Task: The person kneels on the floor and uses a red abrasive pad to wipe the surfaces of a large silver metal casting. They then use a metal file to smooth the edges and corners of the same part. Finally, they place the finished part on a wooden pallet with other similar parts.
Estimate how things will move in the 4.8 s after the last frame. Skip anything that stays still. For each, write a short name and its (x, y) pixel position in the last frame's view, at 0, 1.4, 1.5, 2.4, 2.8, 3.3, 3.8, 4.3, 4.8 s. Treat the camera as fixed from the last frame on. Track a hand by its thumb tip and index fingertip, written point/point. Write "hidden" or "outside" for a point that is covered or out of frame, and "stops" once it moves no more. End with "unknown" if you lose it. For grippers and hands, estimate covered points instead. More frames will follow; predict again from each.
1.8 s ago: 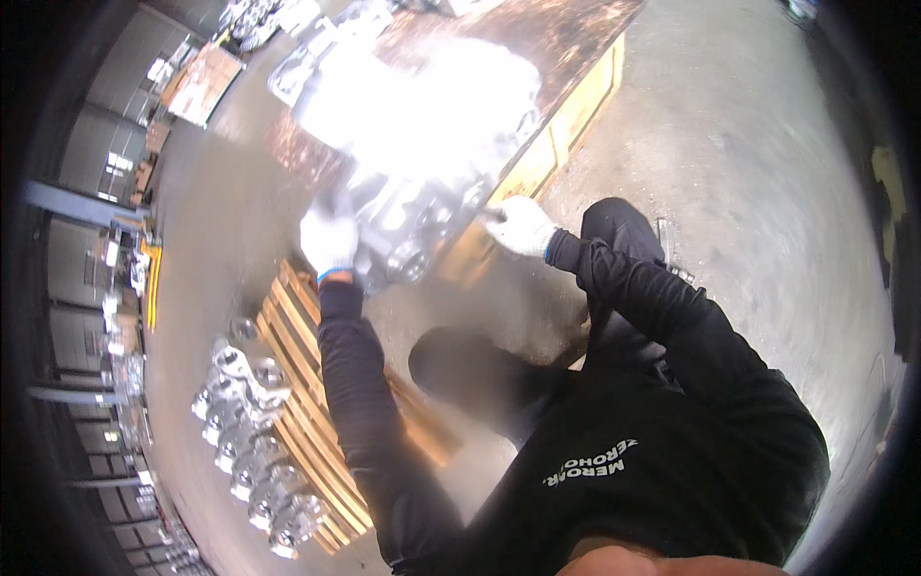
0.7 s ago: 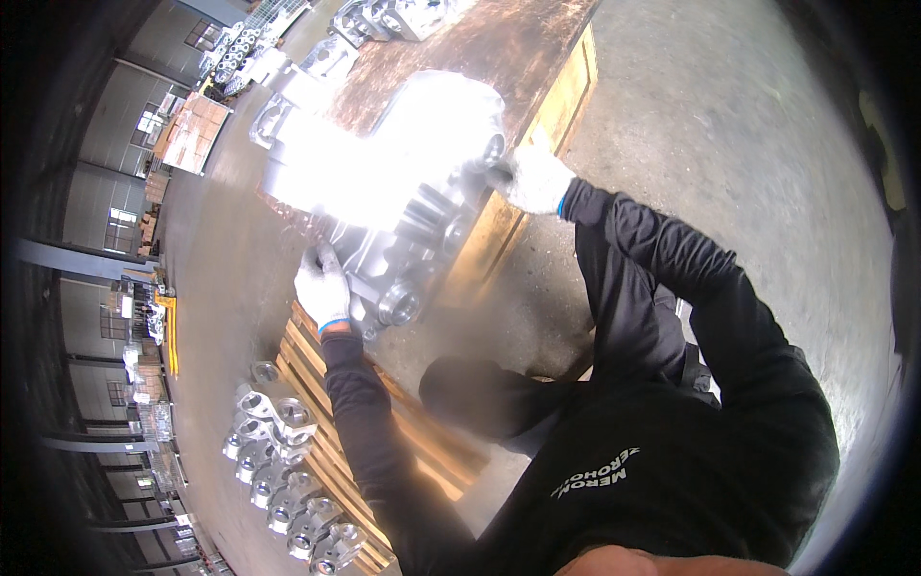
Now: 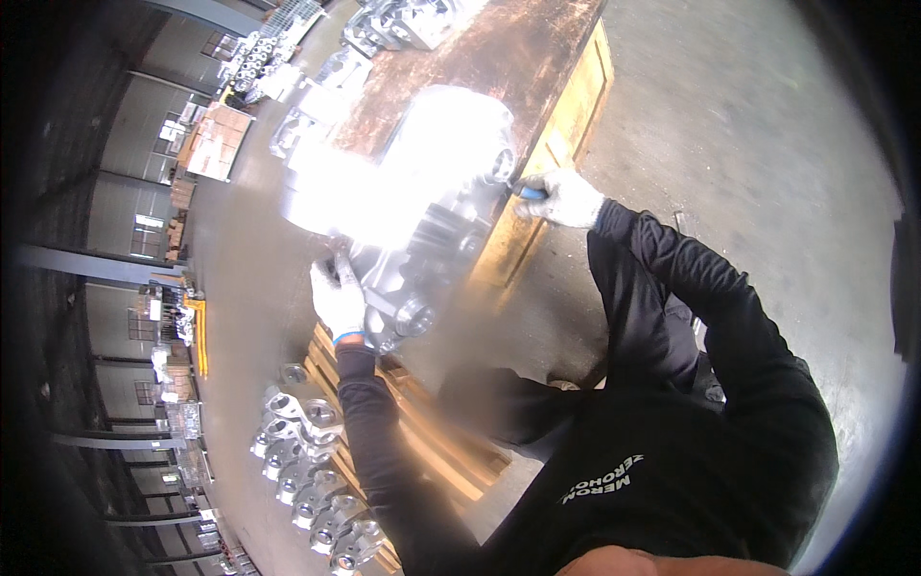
large silver metal casting: (406, 204) (399, 209) (400, 210) (404, 211) (399, 212) (395, 214) (404, 223) (385, 218) (392, 210)
blue-handled deburring tool: (530, 193) (522, 204) (527, 219) (527, 202) (525, 181) (378, 138) (352, 184) (329, 106) (396, 145)
left hand: (337, 253)/(328, 256) (298, 147)/(290, 135) (298, 147)/(291, 135) (297, 146)/(287, 134) (304, 143)/(293, 133) (293, 145)/(292, 132) (304, 151)/(285, 131) (270, 158)/(295, 133) (293, 148)/(294, 136)
right hand: (522, 202)/(521, 180) (529, 209)/(512, 187) (528, 225)/(524, 213) (518, 214)/(511, 205) (516, 195)/(511, 183) (377, 146)/(379, 131) (362, 207)/(369, 187) (327, 115)/(332, 111) (398, 152)/(386, 145)

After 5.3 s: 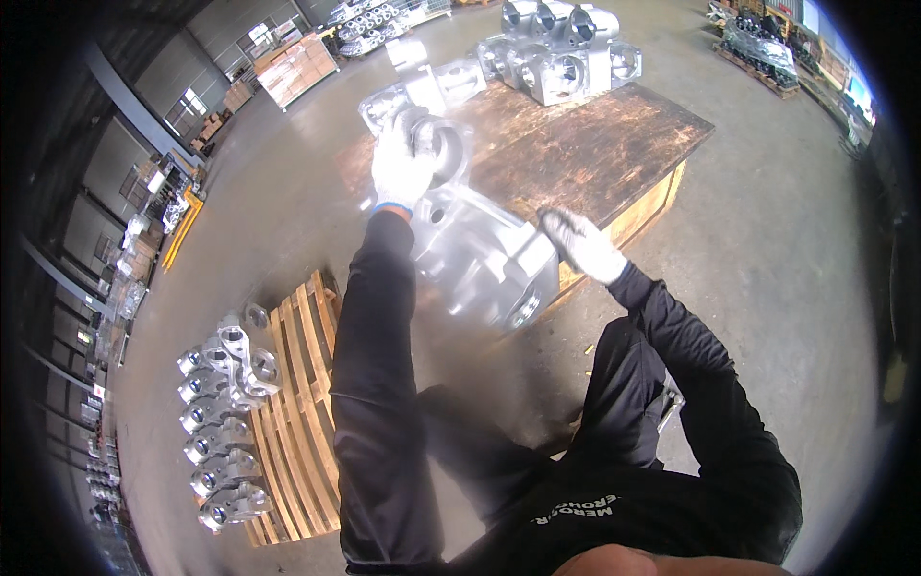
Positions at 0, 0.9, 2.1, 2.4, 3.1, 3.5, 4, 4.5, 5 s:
large silver metal casting: (463, 235) (455, 243) (455, 243) (462, 237) (458, 233) (464, 239) (457, 244) (485, 249) (485, 249)
blue-handled deburring tool: (554, 220) (490, 199) (541, 266) (552, 283) (542, 276) (532, 288) (537, 309) (517, 319) (507, 317)
left hand: (429, 127)/(424, 113) (421, 137)/(416, 122) (416, 139)/(404, 118) (502, 212)/(508, 191) (524, 233)/(514, 241) (533, 237)/(513, 254) (520, 236)/(497, 253) (515, 284)/(502, 296) (519, 288)/(515, 295)
right hand: (547, 227)/(538, 217) (486, 208)/(476, 191) (547, 270)/(534, 254) (564, 296)/(545, 274) (548, 292)/(529, 266) (526, 321)/(521, 277) (549, 318)/(535, 307) (513, 326)/(512, 312) (497, 320)/(499, 307)

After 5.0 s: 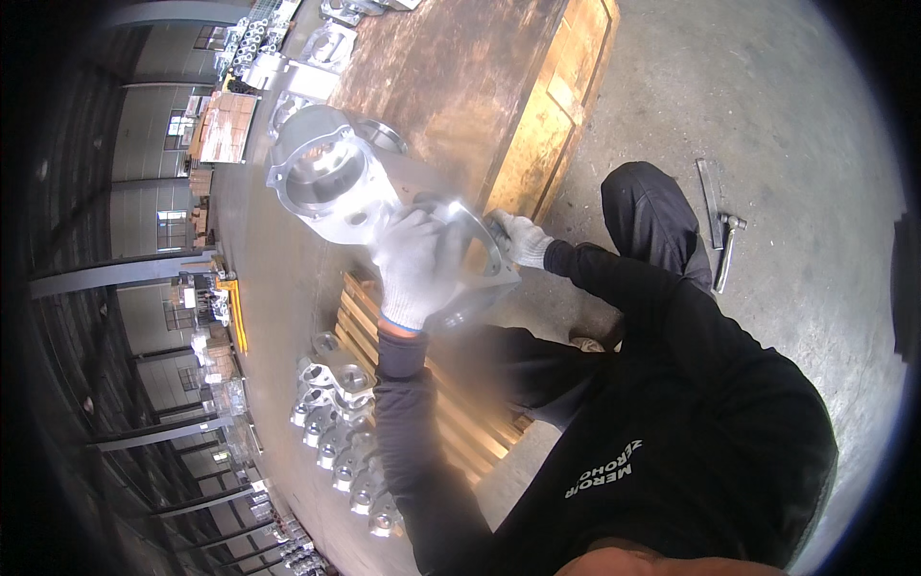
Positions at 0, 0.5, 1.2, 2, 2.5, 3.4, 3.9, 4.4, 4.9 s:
large silver metal casting: (389, 216) (388, 215) (389, 217) (384, 218) (395, 140) (397, 140) (396, 142) (397, 142) (400, 134)
blue-handled deburring tool: (498, 230) (500, 239) (528, 281) (529, 267) (560, 142) (540, 146) (537, 152) (533, 187) (549, 184)
left hand: (447, 228)/(449, 236) (448, 220)/(446, 239) (451, 214)/(446, 227) (439, 225)/(439, 228) (445, 55)/(436, 87) (445, 53)/(431, 92) (446, 49)/(431, 86) (441, 49)/(434, 84) (451, 58)/(437, 77)
right hand: (488, 240)/(486, 225) (492, 248)/(492, 236) (523, 282)/(520, 271) (508, 284)/(507, 273) (543, 140)/(544, 145) (542, 148)/(535, 139) (529, 149)/(536, 149) (534, 199)/(532, 191) (554, 188)/(547, 171)

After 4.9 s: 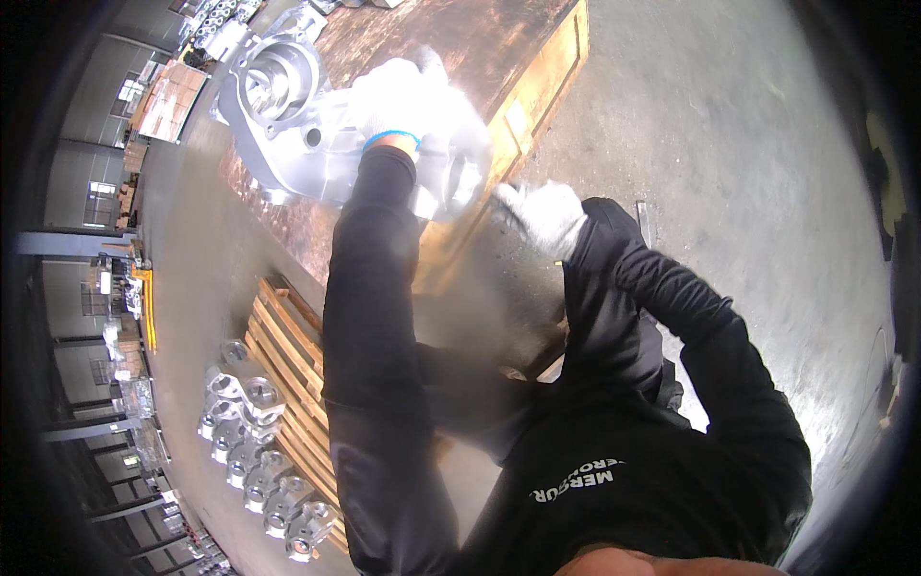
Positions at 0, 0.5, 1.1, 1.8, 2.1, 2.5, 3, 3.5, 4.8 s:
large silver metal casting: (353, 132) (350, 135) (338, 145) (339, 162) (340, 148) (347, 132) (346, 143) (346, 143) (352, 132)
blue-handled deburring tool: (507, 209) (521, 217) (659, 261) (642, 296) (642, 296) (642, 296) hidden hidden hidden
red abrasive pad: hidden hidden (609, 293) (609, 293) (607, 294) (637, 175) (526, 229) (486, 276) (487, 177)
left hand: (430, 60)/(406, 78) (435, 73)/(411, 76) (406, 66)/(376, 82) (378, 70)/(368, 57) (407, 51)/(379, 90) (448, 60)/(423, 61) (519, 221)/(456, 173) (475, 264)/(444, 259) (446, 86)/(430, 79)
right hand: (504, 214)/(499, 196) (515, 220)/(504, 204) (651, 263)/(654, 261) (609, 306)/(621, 300) (605, 303)/(617, 297) (636, 180)/(644, 161) (535, 242)/(533, 168) (497, 296)/(486, 280) (516, 195)/(481, 176)

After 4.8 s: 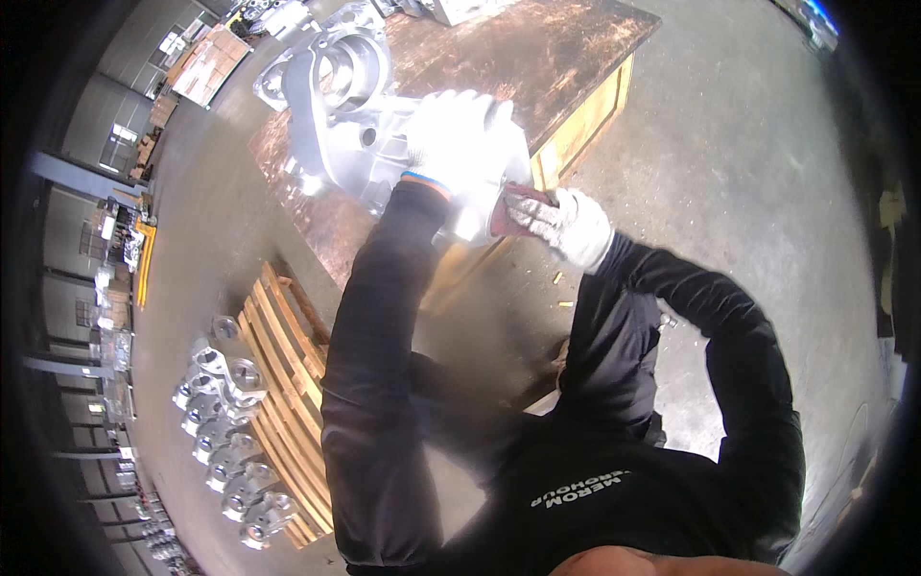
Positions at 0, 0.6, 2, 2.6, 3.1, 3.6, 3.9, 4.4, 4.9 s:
large silver metal casting: (400, 141) (391, 138) (393, 142) (407, 157) (403, 159) (405, 161) (407, 164) (408, 148) (411, 157)
red abrasive pad: (518, 210) (504, 219) (477, 94) (366, 97) (380, 96) (358, 110) (372, 113) (456, 110) (531, 161)
left hand: (502, 119)/(486, 107) (497, 140)/(489, 114) (342, 22)/(327, 7) (322, 31)/(326, 26) (320, 36)/(320, 28) (317, 38)/(324, 27) (346, 40)/(348, 32) (346, 43)/(351, 30) (353, 21)/(337, 31)
right hand: (542, 233)/(513, 209) (509, 248)/(489, 216) (515, 136)/(488, 84) (367, 96)/(360, 95) (365, 97)/(358, 98) (357, 112)/(361, 102) (385, 124)/(386, 111) (485, 113)/(476, 117) (526, 172)/(510, 157)

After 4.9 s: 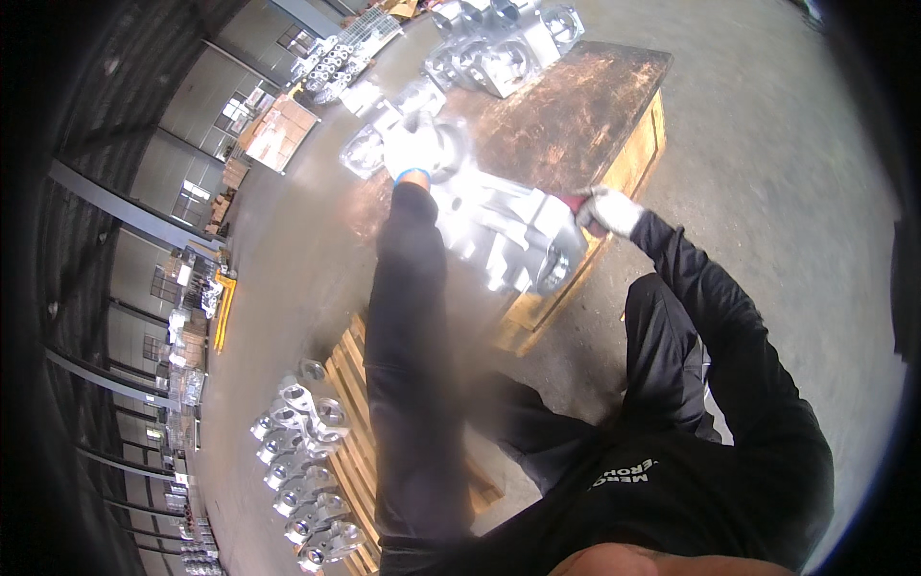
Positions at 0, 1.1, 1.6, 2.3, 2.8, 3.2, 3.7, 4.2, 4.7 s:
large silver metal casting: (486, 216) (464, 228) (466, 229) (465, 234) (462, 229) (467, 223) (467, 233) (474, 234) (485, 224)
red abrasive pad: (581, 210) (472, 301) (466, 312) (463, 326) (474, 301) (457, 297) (472, 286) (456, 293) (505, 295)
left hand: (428, 111)/(415, 117) (417, 261)/(410, 247) (414, 281)/(419, 274) (411, 289)/(402, 273) (489, 313)/(491, 303) (448, 295)/(441, 290) (486, 301)/(485, 298) (452, 286)/(441, 279) (515, 313)/(504, 303)
right hand: (577, 220)/(564, 209) (494, 323)/(480, 311) (485, 336)/(469, 322) (469, 330)/(457, 322) (503, 273)/(499, 260) (465, 125)/(481, 134) (473, 142)/(481, 137) (468, 146)/(477, 138) (557, 256)/(555, 247)

